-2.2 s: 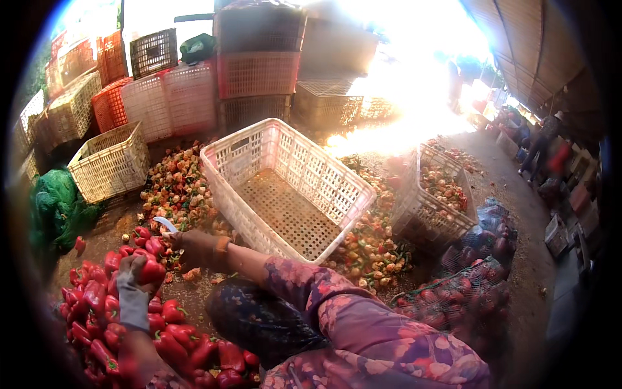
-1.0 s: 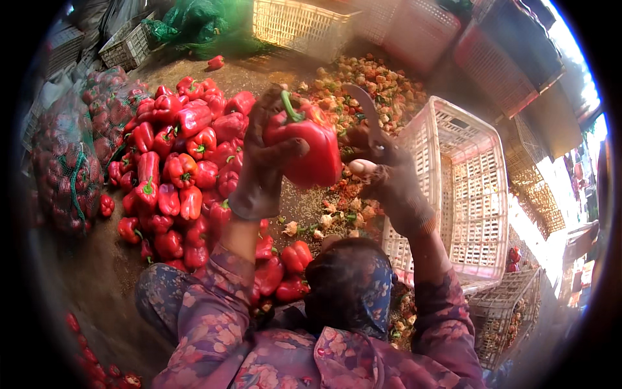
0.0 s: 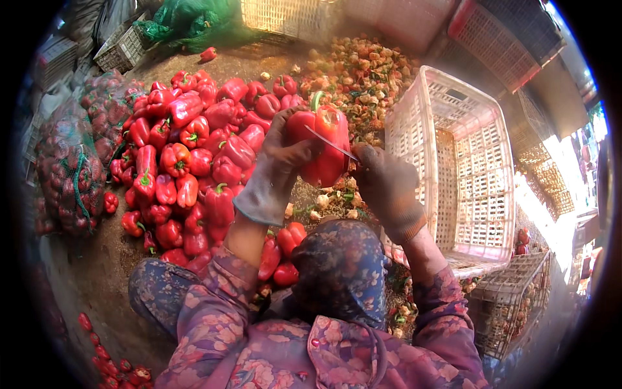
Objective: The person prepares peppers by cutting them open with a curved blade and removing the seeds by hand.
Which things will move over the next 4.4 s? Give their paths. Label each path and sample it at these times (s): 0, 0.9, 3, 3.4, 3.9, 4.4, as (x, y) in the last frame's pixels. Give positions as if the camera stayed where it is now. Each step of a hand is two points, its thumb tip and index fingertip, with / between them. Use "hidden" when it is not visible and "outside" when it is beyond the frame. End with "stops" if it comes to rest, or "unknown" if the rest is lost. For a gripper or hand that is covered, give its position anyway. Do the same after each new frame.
curved knife: (332, 144) (343, 120) (345, 117) (354, 121) (323, 156) (369, 155)
red bell pepper: (319, 144) (308, 159) (317, 161) (314, 166) (307, 198) (277, 190)
left hand: (316, 140)/(310, 113) (307, 147)/(304, 132) (316, 155)/(313, 138) (305, 148)/(312, 142) (317, 163)/(321, 171) (262, 159)/(278, 162)
right hand: (356, 165)/(359, 156) (327, 158)/(335, 133) (325, 147)/(329, 142) (341, 143)/(343, 145) (313, 196)/(322, 167) (343, 186)/(352, 182)

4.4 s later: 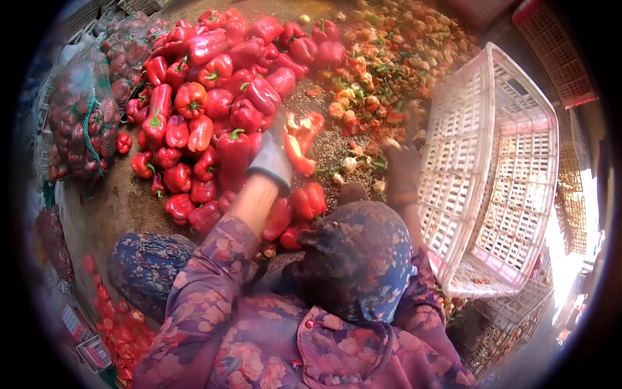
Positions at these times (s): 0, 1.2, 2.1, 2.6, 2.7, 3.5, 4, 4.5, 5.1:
curved knife: (412, 124) (314, 92) (331, 133) (331, 142) (329, 142) (355, 121) (384, 113) (394, 110) (425, 110)
red bell pepper: (261, 95) (292, 93) (314, 133) (318, 140) (314, 140) (332, 127) (356, 142) (346, 140) (325, 134)
left hand: (290, 107)/(308, 112) (291, 92)/(280, 79) (304, 98)/(303, 96) (312, 124)/(304, 118) (321, 137)/(305, 127) (335, 122)/(318, 104) (354, 139)/(348, 113) (337, 120)/(338, 115) (332, 104)/(337, 100)
right hand: (377, 153)/(387, 150) (313, 108)/(318, 107) (326, 159)/(326, 151) (325, 151)/(327, 148) (327, 154)/(330, 150) (339, 152)/(352, 132) (351, 151)/(365, 116) (360, 137)/(362, 118) (399, 132)/(394, 104)

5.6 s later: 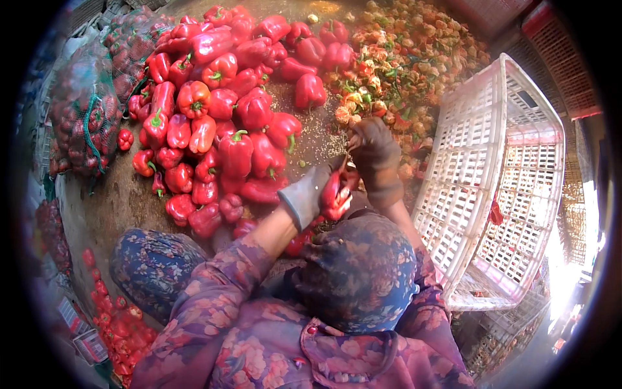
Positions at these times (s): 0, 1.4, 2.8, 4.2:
curved knife: (346, 156) (341, 116) (371, 162) (383, 112)
red bell pepper: (309, 91) (311, 101) (327, 155) (349, 135)
left hand: (341, 152)/(345, 166) (318, 112)/(303, 77) (328, 159)/(328, 137) (358, 139)/(339, 105)
right hand: (352, 138)/(357, 124) (337, 142)/(340, 138) (355, 181)/(355, 181) (350, 156)/(367, 113)

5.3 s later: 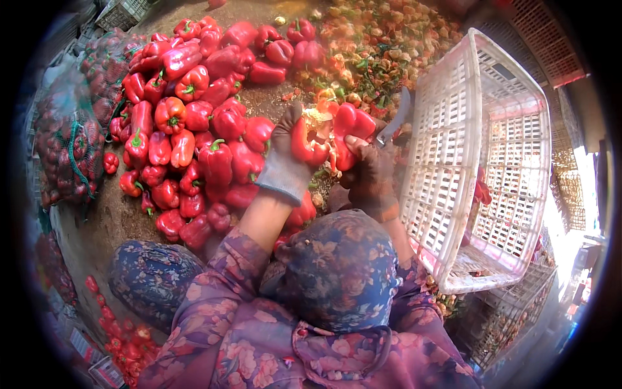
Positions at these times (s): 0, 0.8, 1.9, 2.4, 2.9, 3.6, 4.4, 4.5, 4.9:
curved knife: (398, 117) (343, 112) (310, 133) (321, 168) (358, 101) (361, 107) (306, 132) (312, 128) (307, 142)
red bell pepper: (321, 138) (312, 167) hidden hidden hidden hidden hidden hidden hidden
red bell pepper: (229, 123) (229, 123) (284, 127) (299, 132) (317, 122) (318, 126) (302, 146) (298, 147) (297, 164)
left hand: (300, 103)/(311, 104) (313, 148)/(326, 142) (292, 137)/(284, 109) (300, 128)/(295, 109) (312, 117)/(296, 100) (312, 127)/(299, 109) (315, 138)/(318, 129) (314, 143)/(319, 133) (306, 163)/(312, 161)
right hand: (353, 138)/(357, 124) (317, 145)/(321, 128) (310, 158)/(311, 149) (310, 175)/(307, 168) (325, 136)/(330, 112) (338, 139)/(333, 116) (312, 160)/(304, 117) (312, 160)/(305, 120) (308, 172)/(306, 137)

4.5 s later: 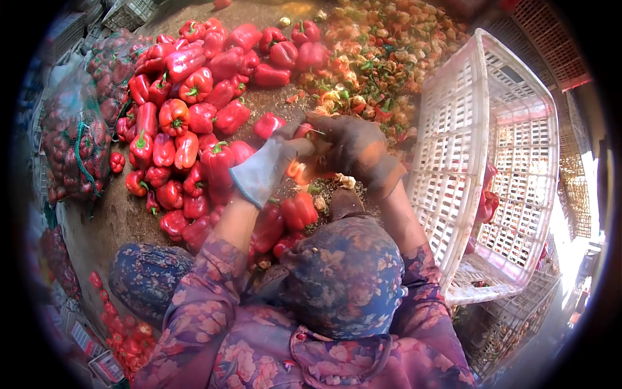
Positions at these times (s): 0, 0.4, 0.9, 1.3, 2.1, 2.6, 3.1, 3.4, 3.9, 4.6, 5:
curved knife: (317, 132) (312, 146) (333, 136) (326, 121) (388, 156) (350, 143) (347, 111) (343, 129) (365, 107) (380, 105) (394, 112)
red bell pepper: (302, 151) (301, 167) (300, 169) (302, 162) (287, 119) hidden hidden hidden hidden hidden hidden
red bell pepper: (269, 125) (269, 125) (269, 125) (269, 125) (271, 128) (271, 129) (311, 121) (311, 126) (331, 128) (331, 135) (340, 150)
left hand: (318, 148)/(324, 138) (310, 167)/(316, 165) (305, 165)/(311, 158) (311, 172)/(316, 150) (290, 119)/(292, 102) (274, 135)/(273, 116) (323, 141)/(296, 96) (320, 132)/(294, 88) (332, 133)/(312, 101) (314, 112)/(317, 104) (335, 137)/(335, 128)
right hand: (316, 164)/(310, 124) (313, 176)/(312, 141) (325, 157)/(329, 141) (320, 146)/(327, 140) (367, 179)/(363, 179) (336, 163)/(336, 156) (336, 136)/(330, 130) (335, 171)/(335, 157) (340, 140)/(344, 119) (363, 145)/(353, 126) (368, 143)/(371, 128)

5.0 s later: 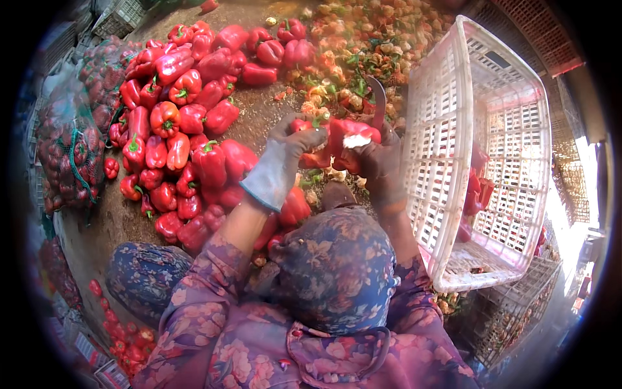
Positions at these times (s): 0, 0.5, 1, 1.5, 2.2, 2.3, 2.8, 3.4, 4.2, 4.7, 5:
curved knife: (379, 101) (383, 100) (352, 113) (324, 126) (296, 122) (292, 121) (304, 107) (321, 87) (274, 116) (309, 90) (356, 106)
red bell pepper: (326, 141) (319, 162) (324, 150) (304, 169) hidden hidden hidden hidden hidden hidden hidden
red bell pepper: (209, 164) (209, 164) (209, 164) (209, 164) (214, 154) (216, 150) (229, 115) (254, 132) (250, 147) (274, 163) (260, 142)
left hand: (321, 129)/(321, 120) (322, 147)/(324, 144) (310, 119)/(323, 127) (295, 138)/(306, 139) (229, 153)/(203, 142) (230, 152)/(205, 137) (241, 111)/(226, 90) (288, 117)/(285, 100) (270, 122)/(283, 111) (291, 148)/(290, 135) (255, 125)/(263, 127)
right hand: (354, 133)/(357, 118) (384, 121)/(359, 125) (320, 159)/(332, 114) (320, 139)/(329, 108) (359, 129)/(348, 114) (301, 148)/(300, 143) (296, 168)/(298, 159) (300, 131)/(303, 102) (286, 148)/(274, 96) (298, 114)/(305, 95) (335, 117)/(346, 117)

